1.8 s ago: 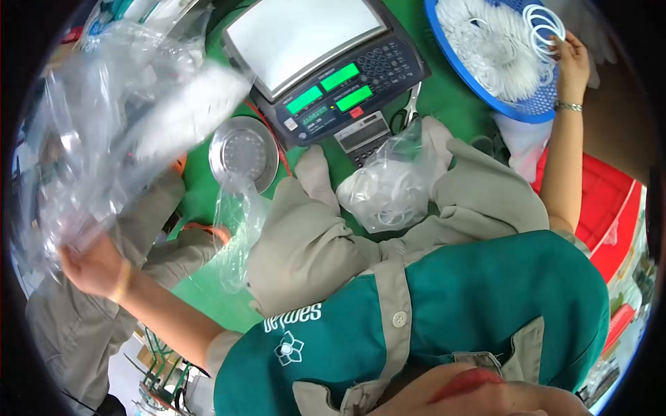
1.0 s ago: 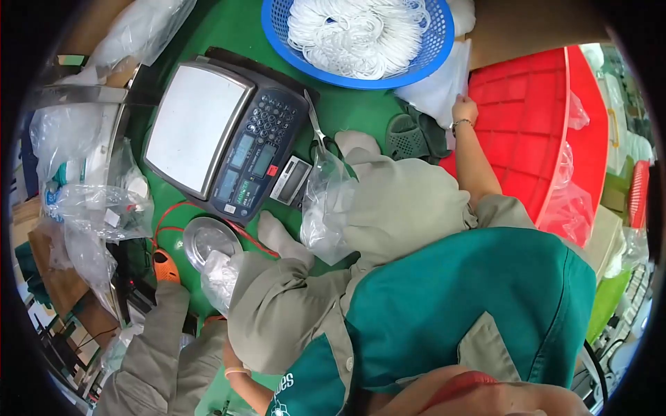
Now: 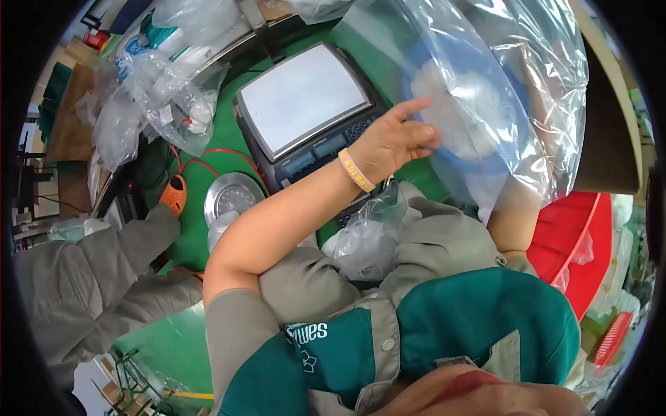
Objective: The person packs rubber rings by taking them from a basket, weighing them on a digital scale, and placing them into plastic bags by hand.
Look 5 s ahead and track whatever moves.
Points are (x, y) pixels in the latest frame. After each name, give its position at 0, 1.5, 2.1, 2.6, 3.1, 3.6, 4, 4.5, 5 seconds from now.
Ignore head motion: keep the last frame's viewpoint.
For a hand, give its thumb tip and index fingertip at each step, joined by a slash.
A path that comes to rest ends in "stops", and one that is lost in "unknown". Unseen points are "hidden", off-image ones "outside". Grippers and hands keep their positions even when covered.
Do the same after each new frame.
clear plastic bag for rings: (479, 94) (382, 145) (369, 151) (389, 139) (420, 138) (395, 119) (404, 131) (378, 146) (379, 136)
bunch of white rubber rings: hidden (480, 124) (470, 128) (485, 135) (500, 121) (484, 122) (464, 123) (422, 126) (425, 119)
bunch of white rubber rings: hidden hidden hidden hidden hidden hidden hidden (474, 99) (496, 111)
left hand: (422, 129)/(428, 107) (345, 136)/(361, 135) (337, 138)/(348, 134) (366, 126)/(379, 85) (431, 121)/(430, 70) (445, 173)/(462, 113) (423, 174)/(430, 102) (363, 135)/(365, 83) (365, 122)/(369, 75)
right hand: (568, 83)/(554, 64) (454, 160)/(461, 126) (476, 154)/(470, 134) (491, 144)/(500, 130) (511, 137)/(501, 125) (384, 155)/(378, 136) (395, 183)/(384, 154) (474, 109)/(493, 96) (498, 110)/(508, 107)

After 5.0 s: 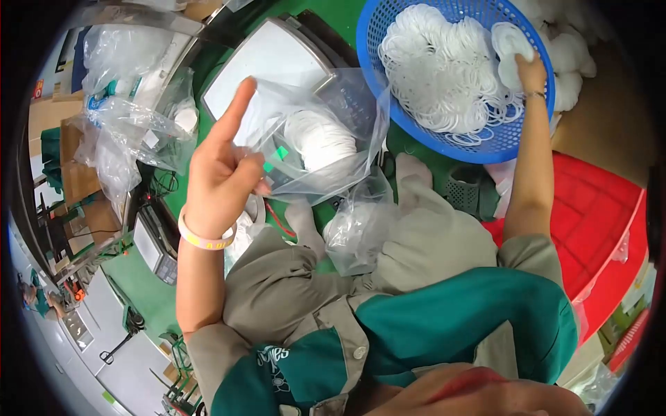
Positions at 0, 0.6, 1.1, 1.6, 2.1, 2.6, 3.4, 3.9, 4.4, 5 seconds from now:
clear plastic bag for rings: (317, 138) (309, 159) (134, 222) (159, 144) (171, 146) (220, 91) (170, 158) (213, 120) (235, 99) (240, 103)
bunch of white rubber rings: (512, 54) (307, 149) hidden hidden hidden hidden hidden hidden hidden hidden
left hand: (253, 161)/(249, 89) (211, 174)/(176, 99) (33, 222)/(31, 210) (72, 190)/(72, 161) (76, 186)/(76, 165) (154, 103)/(160, 89) (87, 142)/(94, 101) (169, 96)/(175, 64) (151, 169)/(123, 154) (138, 190)/(123, 181)
right hand: (515, 54)/(528, 48) (314, 155)/(298, 116) unknown

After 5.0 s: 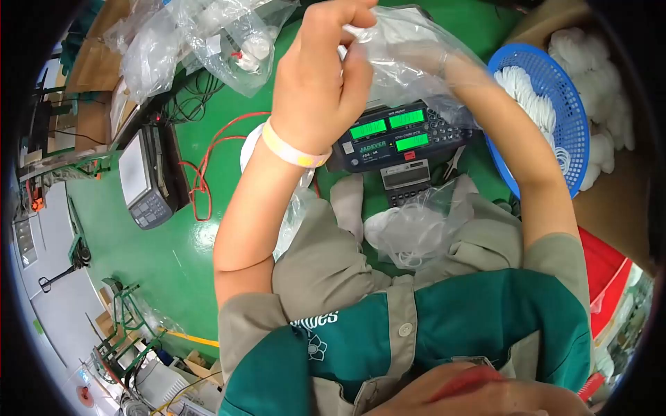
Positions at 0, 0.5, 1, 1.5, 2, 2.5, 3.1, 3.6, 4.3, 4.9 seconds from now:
clear plastic bag for rings: (411, 60) (405, 55) (407, 52) (400, 50) (395, 48) (392, 47) (419, 49) (419, 56) (419, 72) (392, 47)
thick stack of white rubber rings: hidden hidden hidden (523, 105) (483, 104) (253, 35) (299, 55) (517, 138) (206, 42) (202, 74)
left hand: (359, 44)/(367, 13) (367, 24)/outside (353, 19)/outside (563, 138)/outside (496, 53)/outside (180, 36)/outside (208, 58)/(233, 15) (537, 97)/outside (161, 46)/(182, 3) (156, 84)/(170, 35)
right hand: (395, 68)/(391, 60) (384, 71)/(379, 60) (415, 35)/(409, 18) (541, 73)/(548, 27) (531, 120)/(510, 16) (382, 42)/(373, 18) (442, 19)/(437, 2) (544, 86)/(533, 73) (504, 51)/(492, 48) (387, 61)/(394, 38)

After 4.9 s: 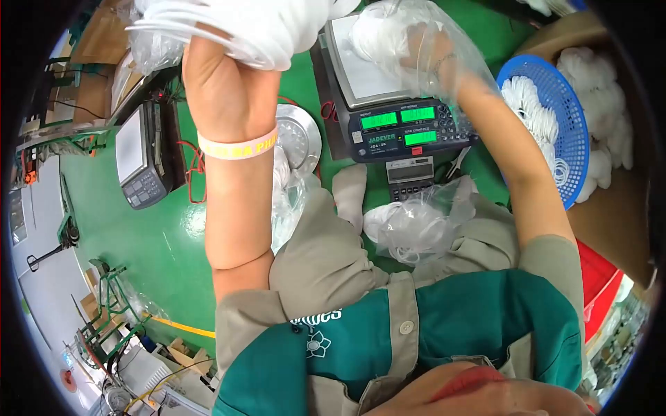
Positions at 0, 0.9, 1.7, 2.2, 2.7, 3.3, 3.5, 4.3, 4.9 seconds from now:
clear plastic bag for rings: (411, 44) (482, 72) (482, 72) (482, 72) (482, 72) (482, 72) (482, 72) (462, 51) (486, 77)
thick stack of white rubber rings: (245, 26) (426, 49) (496, 106) (367, 21) outside outside (341, 4) (341, 9) (507, 124)
few white rubber rings: hidden hidden hidden (560, 72) (527, 48) (548, 38) (512, 70) hidden hidden
left hand: (194, 26)/outside outside (448, 13)/outside outside outside outside outside outside (468, 30)/outside
right hand: (405, 56)/(413, 35) outside (606, 79)/(574, 59) (597, 60)/(582, 55) (554, 61)/(545, 55) (563, 46)/(562, 36) (529, 60)/(532, 56) (498, 12)/(498, 24) (592, 98)/(575, 92)

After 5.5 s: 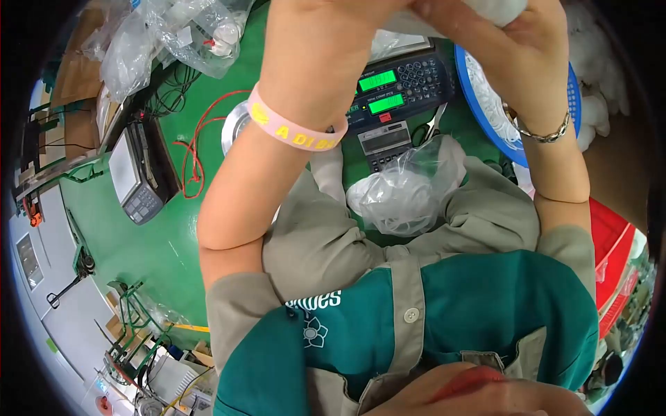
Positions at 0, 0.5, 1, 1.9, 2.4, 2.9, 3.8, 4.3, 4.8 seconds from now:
clear plastic bag for rings: (393, 42) (393, 42) (280, 110) (236, 148) (181, 164) stops
clear plastic bag for rings: hidden hidden hidden (538, 173) (611, 244) (568, 167) (595, 194) (578, 188) (557, 173)
thick stack of white rubber rings: (479, 10) (576, 20) (558, 139) (534, 191) (644, 206) hidden (637, 305) (600, 231) (592, 219)

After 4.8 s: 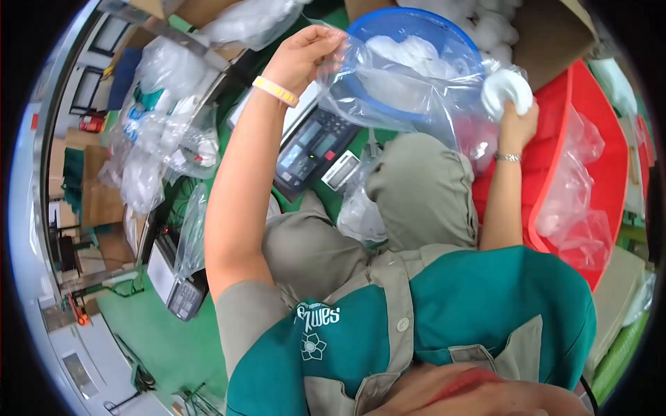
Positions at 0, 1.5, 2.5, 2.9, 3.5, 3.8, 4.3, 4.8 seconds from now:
clear plastic bag for rings: (406, 88) (243, 97) (267, 114) (219, 75) (253, 65) (257, 76) (257, 80) (239, 101)
empty clear plastic bag: hidden hidden (431, 108) (448, 118) (424, 118) (424, 118) (424, 118) hidden
thick stack of white rubber rings: (507, 94) (262, 75) (289, 124) (233, 89) (282, 63) (278, 71) (256, 85) hidden
bunch of white rubber rings: hidden hidden hidden hidden (409, 52) (418, 52) (432, 20) (245, 72)
left hand: (338, 35)/(341, 39) (291, 79)/(279, 67) (176, 82)/(186, 87) (158, 54)/(154, 50) (207, 72)/(203, 63) (208, 67)/(194, 57) (220, 61)/(206, 46) (207, 73)/(201, 47)
right hand: (510, 97)/(525, 93) (281, 89)/(269, 75) (395, 36)/(395, 34) (439, 118)/(446, 124) (408, 56)/(417, 41) (425, 55)/(427, 43) (434, 21)/(432, 19) (247, 74)/(242, 66)

